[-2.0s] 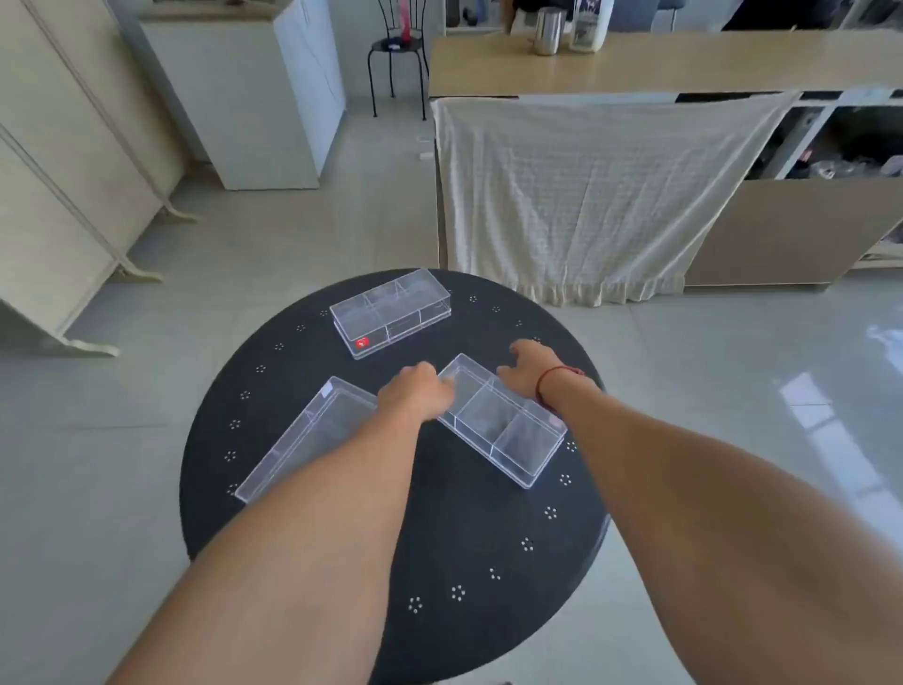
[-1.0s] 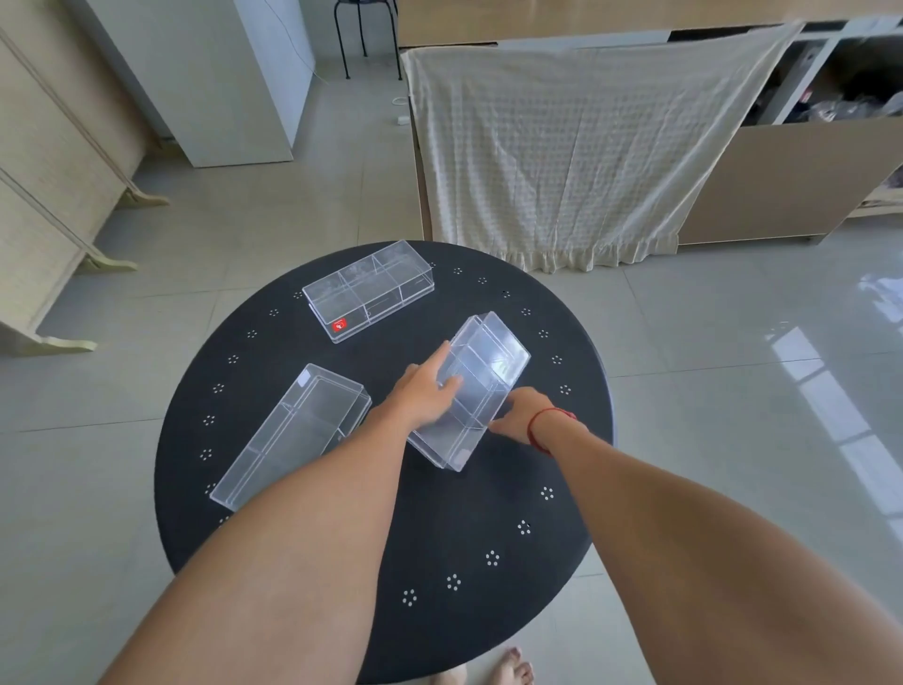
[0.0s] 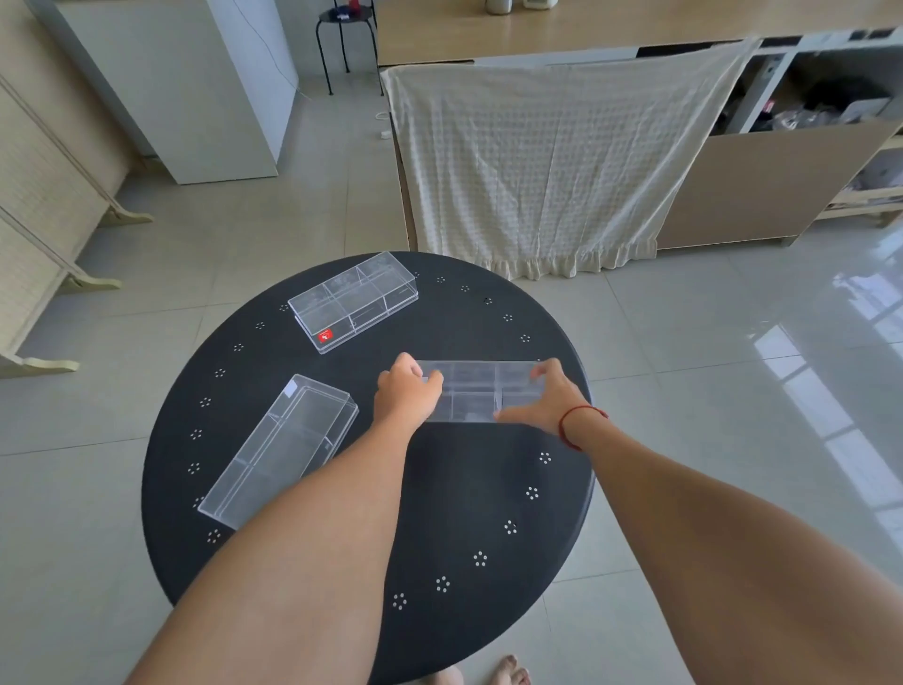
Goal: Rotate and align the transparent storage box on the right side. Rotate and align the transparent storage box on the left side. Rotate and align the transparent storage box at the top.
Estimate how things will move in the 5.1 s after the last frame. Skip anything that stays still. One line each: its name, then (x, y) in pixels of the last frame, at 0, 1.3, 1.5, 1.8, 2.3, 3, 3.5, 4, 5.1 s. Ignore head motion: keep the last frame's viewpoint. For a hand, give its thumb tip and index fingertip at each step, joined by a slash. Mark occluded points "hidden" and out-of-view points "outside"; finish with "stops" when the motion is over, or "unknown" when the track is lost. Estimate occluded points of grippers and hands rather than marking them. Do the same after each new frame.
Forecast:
clear plastic storage box: (480, 391) (502, 414) stops
clear plastic storage box: (279, 451) (275, 433) (273, 437) (269, 439) (261, 432) (270, 486) (276, 492) (280, 471) (279, 451)
clear plastic storage box: (354, 302) (354, 302) (354, 302) (354, 302) (354, 302) (354, 302) (354, 302) (354, 302) (331, 322)
left hand: (433, 371)/(421, 381) (305, 444)/(291, 408) (263, 417)/(229, 391) (261, 421)/(201, 418) (257, 431)/(214, 386) (241, 474)/(230, 476) (274, 499)/(245, 477) (265, 436)/(257, 416) (291, 319)/(286, 335)
right hand: (497, 412)/(531, 376) (338, 402)/(351, 394) (324, 398)/(361, 393) (328, 393)/(364, 404) (314, 376)/(364, 381) (315, 458)/(346, 429) (328, 481)/(348, 440) (325, 426)/(347, 396) (357, 299)/(400, 303)

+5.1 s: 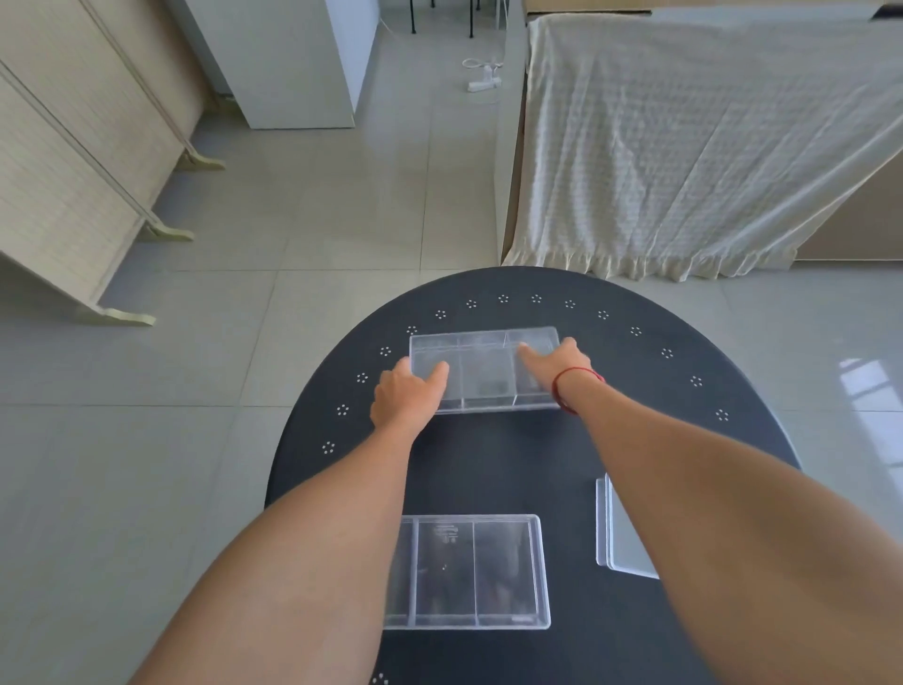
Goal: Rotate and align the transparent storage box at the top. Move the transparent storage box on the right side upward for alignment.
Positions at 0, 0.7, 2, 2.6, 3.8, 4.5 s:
clear plastic storage box: (628, 534) (628, 534) (628, 534) (628, 534) (698, 505) (462, 444)
clear plastic storage box: (485, 370) (477, 403) (465, 337) (464, 304) stops
left hand: (440, 365)/(423, 374) (402, 354)/(399, 384) (452, 347)/(429, 320) (451, 309)/(429, 287) (672, 489)/(600, 438) (465, 459)/(418, 418)
right hand: (521, 345)/(562, 348) (531, 354)/(538, 380) (484, 354)/(493, 325) (481, 319)/(492, 292) (739, 495)/(790, 475) (483, 462)/(517, 411)

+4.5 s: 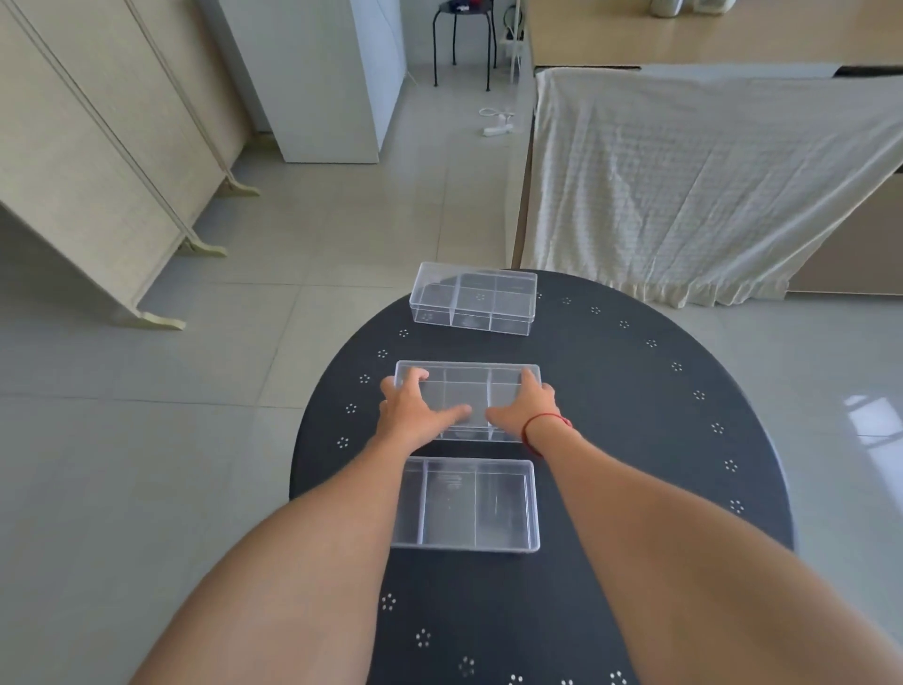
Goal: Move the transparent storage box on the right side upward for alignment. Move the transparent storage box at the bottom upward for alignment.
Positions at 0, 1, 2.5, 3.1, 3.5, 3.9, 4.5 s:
clear plastic storage box: (467, 400) (463, 355) (468, 343) stops
clear plastic storage box: (457, 504) (457, 504) (457, 504) (454, 500) (459, 455) (460, 427) (461, 403)
left hand: (469, 410)/(430, 379) (457, 366)/(442, 339) (431, 423)/(404, 390) (437, 514)/(391, 460) (449, 476)/(401, 417) (446, 441)/(416, 386) (449, 415)/(429, 384)
right hand: (484, 414)/(516, 378) (483, 376)/(486, 344) (498, 444)/(517, 422) (505, 510)/(515, 467) (504, 464)/(512, 441) (480, 460)/(503, 429) (498, 426)/(491, 403)

